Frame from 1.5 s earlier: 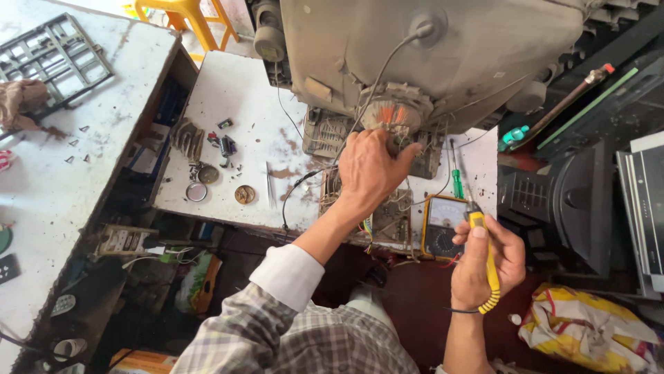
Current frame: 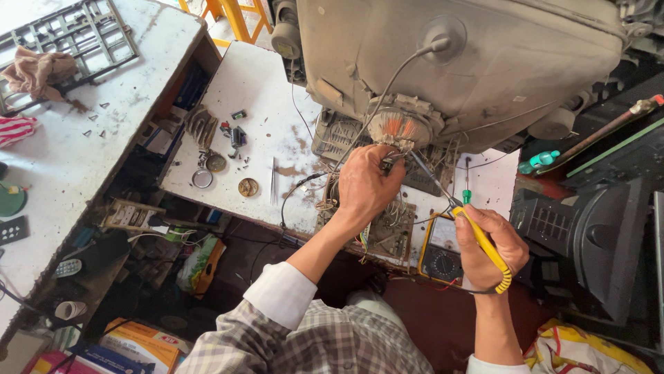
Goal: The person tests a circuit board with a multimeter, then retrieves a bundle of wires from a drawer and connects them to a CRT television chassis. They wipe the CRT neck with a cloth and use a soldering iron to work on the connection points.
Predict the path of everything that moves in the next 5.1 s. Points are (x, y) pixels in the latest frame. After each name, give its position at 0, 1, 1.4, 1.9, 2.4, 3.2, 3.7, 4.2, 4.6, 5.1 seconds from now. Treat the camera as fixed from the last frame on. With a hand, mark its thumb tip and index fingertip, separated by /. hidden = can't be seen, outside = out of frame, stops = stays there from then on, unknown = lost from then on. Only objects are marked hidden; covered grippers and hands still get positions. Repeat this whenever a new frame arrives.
yellow-handled soldering iron: (461, 215) (455, 216) (457, 215) (455, 215) (450, 219) (459, 223) (442, 222) (439, 217) stops
left hand: (400, 163)/(395, 153) (404, 164)/(395, 160) (405, 162)/(392, 163) (405, 164)/(392, 165) (404, 166)/(392, 166) (401, 165)/(388, 163) (390, 158)/(382, 158) (390, 161)/(380, 163) stops
right hand: (461, 219)/(469, 208) (455, 220)/(464, 212) (457, 218)/(468, 209) (456, 220)/(466, 211) (451, 223)/(460, 215) (462, 229)/(470, 220) (445, 227)/(453, 220) (441, 222)/(449, 214) (439, 222)/(445, 213) (436, 223)/(444, 214)

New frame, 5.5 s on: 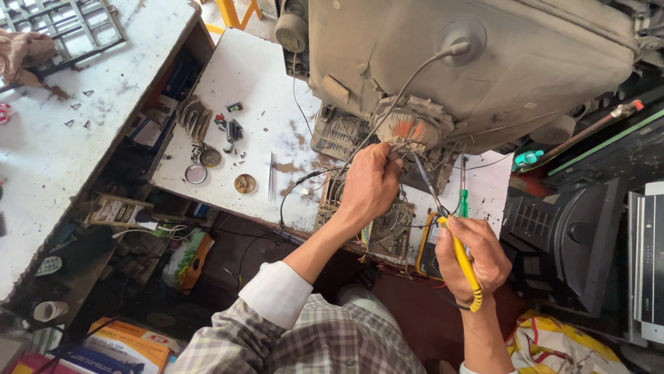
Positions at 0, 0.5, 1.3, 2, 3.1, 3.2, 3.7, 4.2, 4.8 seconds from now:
yellow-handled soldering iron: (444, 222) (441, 220) (448, 218) (448, 219) (501, 245) (508, 249) (375, 340) (194, 212) (174, 171)
thin dark wire: (400, 148) (401, 148) (397, 149) (399, 150) (415, 159) (419, 159) (397, 144) (395, 156) (415, 153)
left hand: (398, 162)/(388, 165) (398, 162)/(388, 164) (400, 161)/(387, 165) (401, 163)/(389, 166) (411, 170)/(403, 162) (416, 168)/(409, 159) (394, 145)/(393, 145) (399, 172)/(397, 171) (412, 171)/(413, 169)
right hand: (444, 227)/(453, 217) (441, 226)/(449, 218) (446, 225)/(456, 220) (444, 226)/(455, 219) (503, 254)/(510, 248) (514, 261)/(520, 256) (403, 329)/(409, 318) (257, 247)/(257, 243) (250, 240)/(252, 242)

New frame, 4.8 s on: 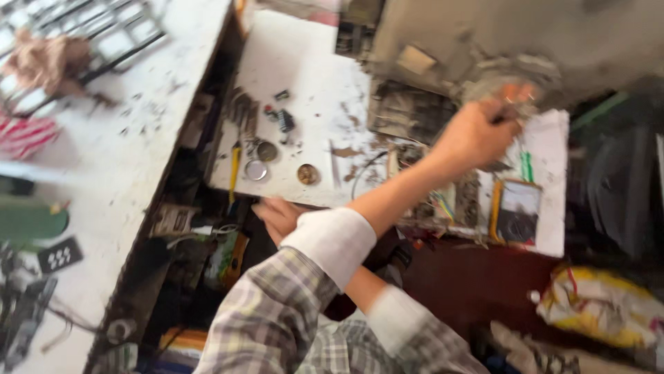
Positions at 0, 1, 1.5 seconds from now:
thin dark wire: (516, 108) (470, 90) (345, 60)
thin yellow-green wire: hidden (564, 194) (591, 319)
left hand: (515, 128)/(510, 126) (477, 107)/(475, 108) (352, 73)/(371, 86)
right hand: (326, 220)/(328, 222) (550, 228)/(546, 227) (628, 293)/(623, 299)

